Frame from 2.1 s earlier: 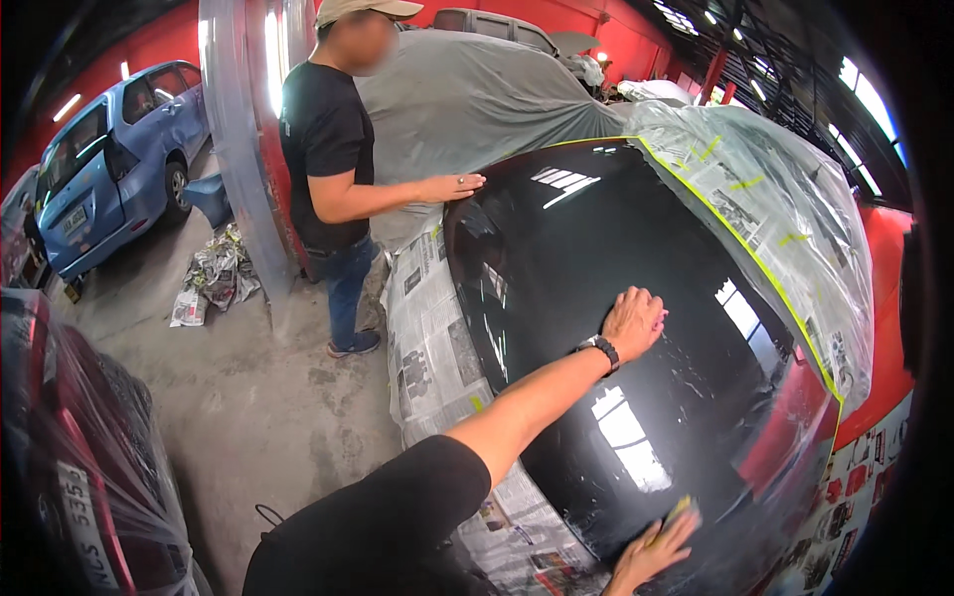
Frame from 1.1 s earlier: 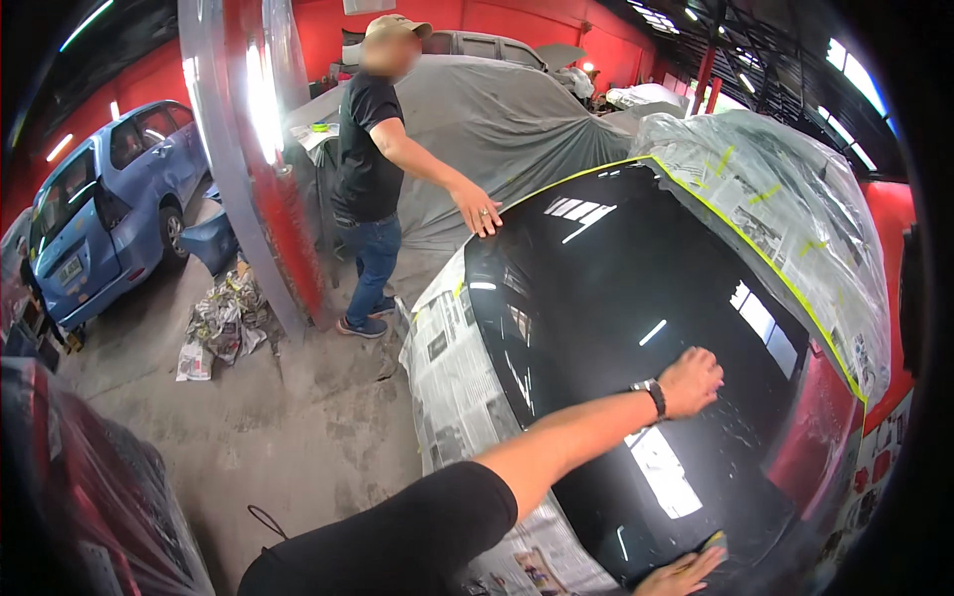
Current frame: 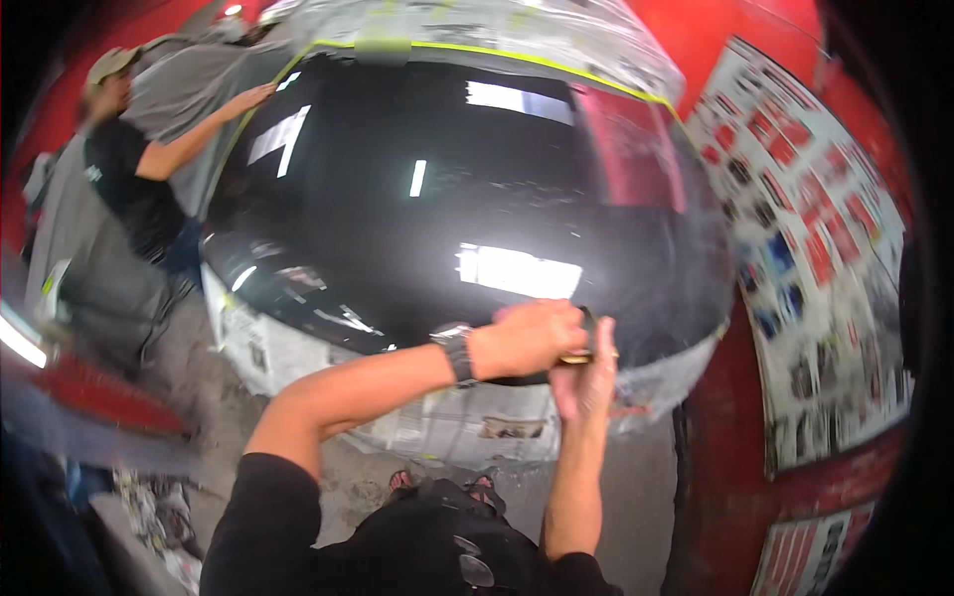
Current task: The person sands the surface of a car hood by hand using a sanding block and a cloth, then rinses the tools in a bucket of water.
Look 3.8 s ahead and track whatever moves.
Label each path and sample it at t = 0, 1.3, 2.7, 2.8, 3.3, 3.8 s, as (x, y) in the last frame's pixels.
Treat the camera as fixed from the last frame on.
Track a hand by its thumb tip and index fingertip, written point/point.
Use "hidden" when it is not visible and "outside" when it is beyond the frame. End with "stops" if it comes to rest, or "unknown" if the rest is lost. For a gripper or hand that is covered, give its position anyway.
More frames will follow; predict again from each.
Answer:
pink cloth: hidden (389, 187) (404, 188) (409, 187) (421, 184) (498, 382)
sanding block wrapped in gray sandpaper: (578, 340) (548, 283) (548, 275) (567, 214) (545, 346) (542, 370)
left hand: (562, 354)/(566, 345) (405, 178)/(399, 164) (406, 174)/(400, 166) (415, 172)/(408, 163) (423, 174)/(418, 168) (524, 382)/(517, 370)
right hand: (613, 324)/(581, 313) (545, 299)/(565, 264) (550, 279)/(544, 242) (565, 229)/(562, 202) (532, 357)/(539, 321) (554, 372)/(553, 354)

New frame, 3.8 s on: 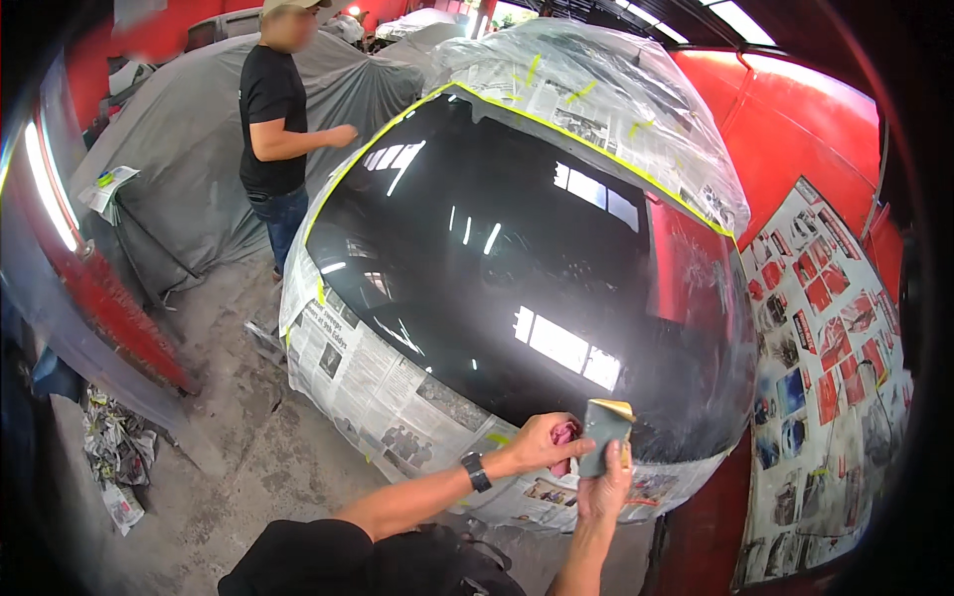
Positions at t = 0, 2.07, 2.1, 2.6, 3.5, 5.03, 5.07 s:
pink cloth: (563, 443) (504, 238) (504, 235) (515, 232) stops
sanding block wrapped in gray sandpaper: (604, 438) (630, 323) (629, 343) (642, 284) (625, 387) (652, 269) (646, 270)
left hand: (590, 445)/(579, 435) (521, 241)/(518, 232) (517, 238)/(515, 229) (521, 233)/(514, 227) (520, 228)/(517, 218) stops
right hand: (615, 441)/(613, 428) (630, 330)/(639, 303) (623, 361)/(632, 328) (627, 298)/(637, 276) (606, 413)/(619, 376) (641, 272)/(650, 259) (634, 283)/(643, 266)

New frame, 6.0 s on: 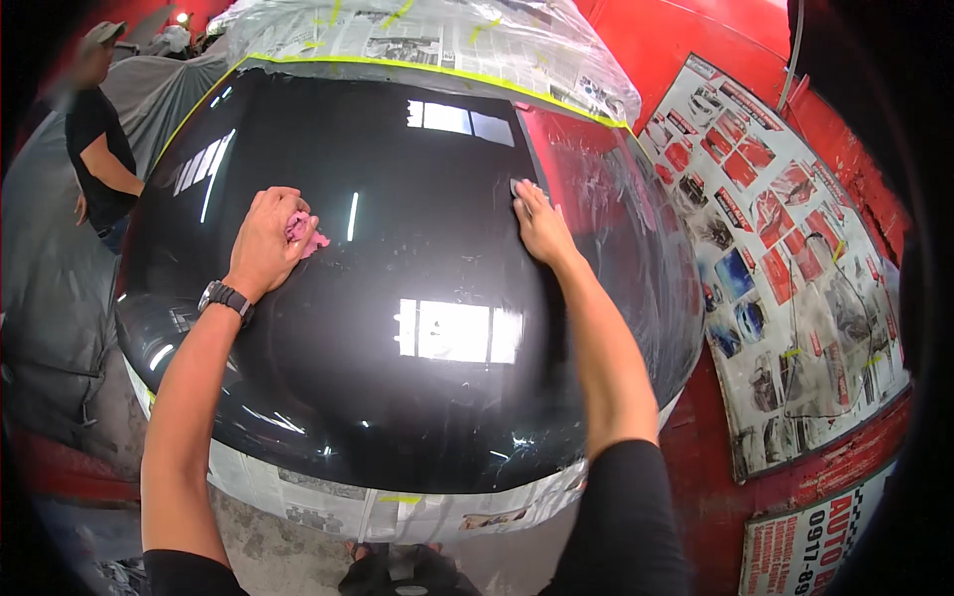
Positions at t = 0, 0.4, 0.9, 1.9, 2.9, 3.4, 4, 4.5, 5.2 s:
pink cloth: (304, 232) (285, 226) (283, 224) (283, 217) (281, 218) (285, 223) (295, 224) (288, 221) (287, 223)
sanding block wrapped in gray sandpaper: (526, 200) (504, 385) (492, 458) (555, 459) (601, 438) (522, 439) (520, 364) (530, 360) (559, 407)
left hand: (310, 219)/(301, 210) (295, 218)/(286, 208) (292, 214)/(285, 201) (295, 206)/(287, 194) (293, 211)/(286, 199) (295, 212)/(285, 200) (304, 212)/(294, 201) (297, 212)/(286, 200) (296, 210)/(286, 195)
right hand: (513, 205)/(519, 183) (466, 406)/(498, 361) (466, 467)/(492, 438) (530, 470)/(559, 448) (587, 444)/(607, 424) (493, 451)/(521, 421) (479, 387)/(516, 350) (489, 366)/(533, 337) (514, 408)/(559, 385)

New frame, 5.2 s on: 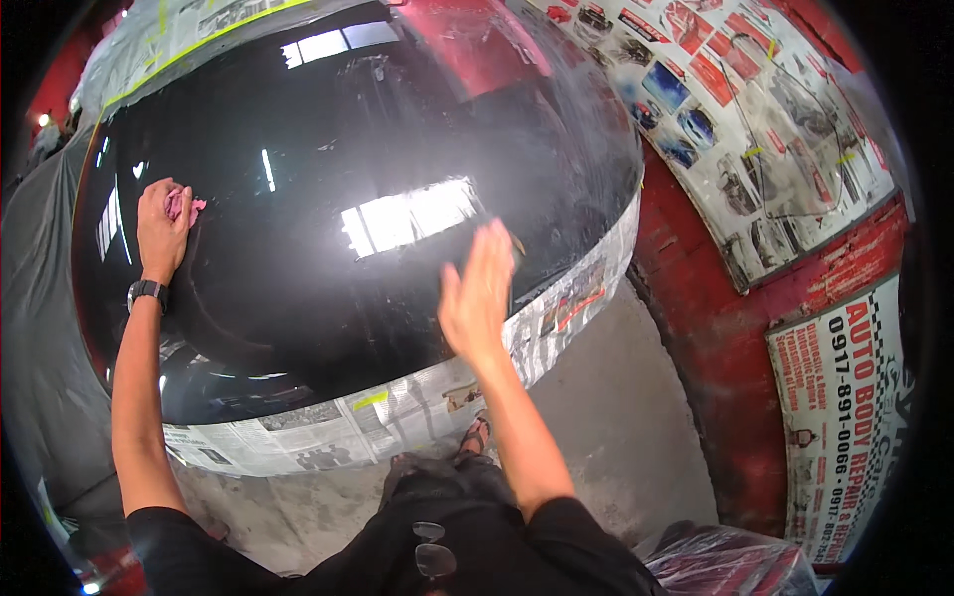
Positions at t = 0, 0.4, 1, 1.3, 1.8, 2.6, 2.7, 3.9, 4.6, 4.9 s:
sanding block wrapped in gray sandpaper: (495, 253) (514, 263) (546, 233) (570, 238) (470, 289) (475, 292) (469, 283) (410, 149) (462, 102) (431, 161)
left hand: (185, 191)/(173, 184) (185, 193)/(173, 186) (184, 195)/(173, 190) (184, 191)/(174, 186) (179, 195)/(169, 189) (183, 193)/(173, 190) (188, 192)/(178, 189) (188, 198)/(177, 198) (195, 190)/(183, 189) (176, 206)/(165, 206)
right hand: (448, 270)/(486, 231) (467, 273)/(504, 239) (513, 251)/(531, 220) (550, 244)/(561, 216) (446, 326)/(457, 271) (444, 325)/(459, 278) (438, 320)/(447, 267) (404, 182)/(390, 147) (456, 128)/(448, 95) (431, 202)/(411, 156)

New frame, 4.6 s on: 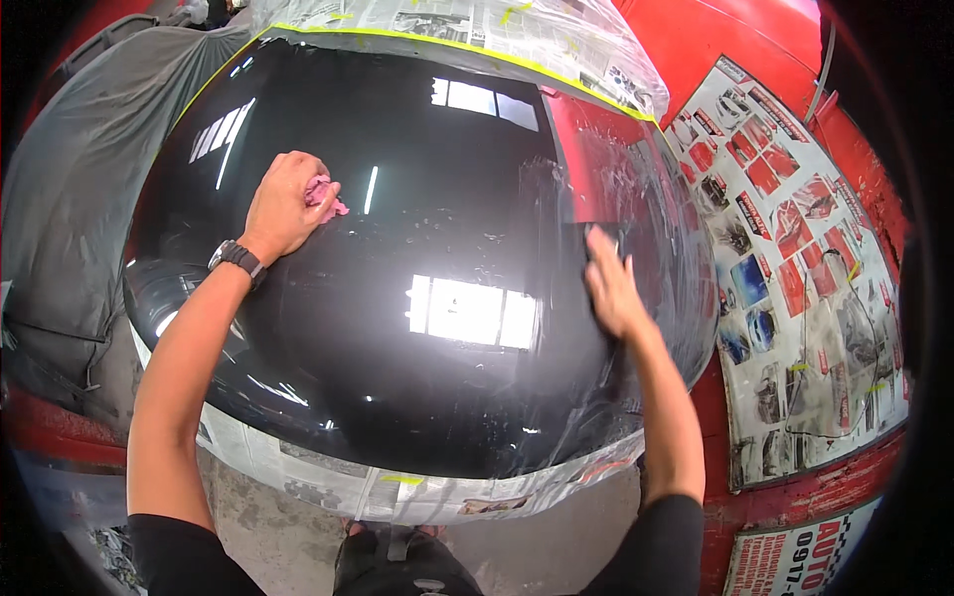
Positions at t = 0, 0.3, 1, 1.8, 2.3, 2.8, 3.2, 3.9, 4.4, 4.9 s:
pink cloth: (322, 195) (294, 199) (320, 198) (296, 205) (300, 203) (299, 198) (320, 194) (296, 193) (296, 190) (292, 183)
sanding block wrapped in gray sandpaper: (602, 250) (557, 294) (600, 235) (544, 251) (554, 245) (535, 245) (546, 197) (580, 325) (545, 421) (554, 436)
left hand: (333, 187)/(321, 178) (304, 189)/(293, 180) (329, 189)/(316, 183) (304, 196)/(294, 186) (309, 192)/(297, 182) (307, 189)/(296, 179) (327, 183)/(317, 173) (306, 183)/(295, 171) stops
right hand: (587, 272)/(592, 236) (540, 330)/(542, 280) (585, 248)/(585, 218) (529, 271)/(527, 239) (542, 266)/(540, 235) (524, 268)/(518, 237) (525, 210)/(531, 184) (556, 342)/(573, 306) (514, 429)/(539, 402) (545, 442)/(564, 416)

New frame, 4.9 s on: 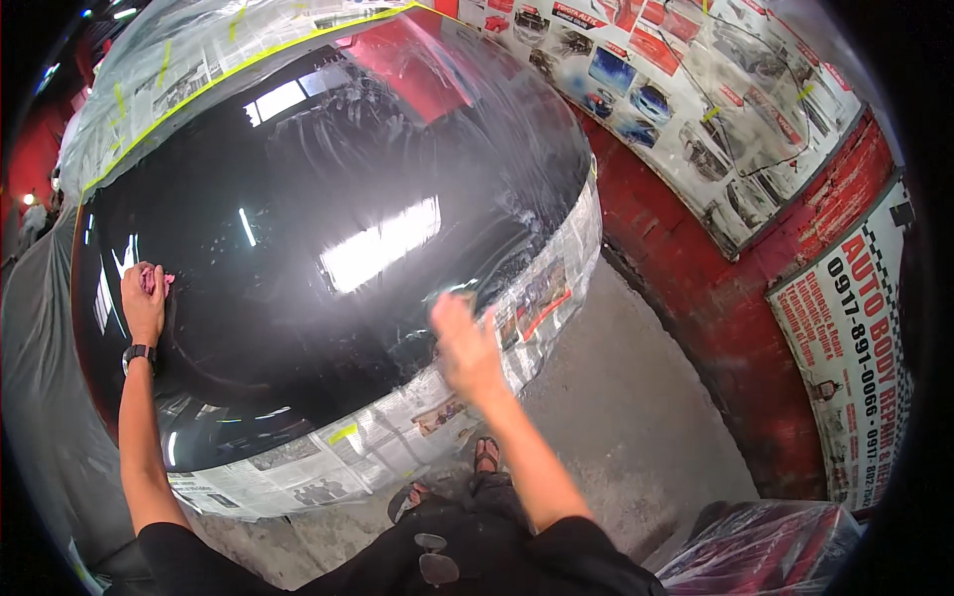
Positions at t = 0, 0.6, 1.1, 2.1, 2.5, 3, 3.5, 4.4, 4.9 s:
pink cloth: (153, 280) (156, 279) (152, 284) (156, 276) (156, 277) (163, 276) (162, 281) (282, 317) (632, 408)
sanding block wrapped in gray sandpaper: (455, 317) (523, 285) (486, 325) (485, 335) (475, 337) (440, 338) (384, 286) (556, 404) (654, 387)
left hand: (158, 270)/(149, 269) (159, 265)/(151, 264) (155, 270)/(147, 270) (158, 267)/(149, 265) (161, 266)/(152, 263) (162, 265)/(153, 263) (162, 266)/(152, 265) (290, 294)/(288, 290) (655, 397)/(643, 401)
right hand: (450, 328)/(450, 294) (502, 306)/(508, 275) (487, 322)/(491, 291) (460, 365)/(463, 332) (451, 367)/(455, 332) (424, 374)/(419, 337) (365, 321)/(360, 265) (565, 384)/(557, 387) (667, 365)/(662, 353)

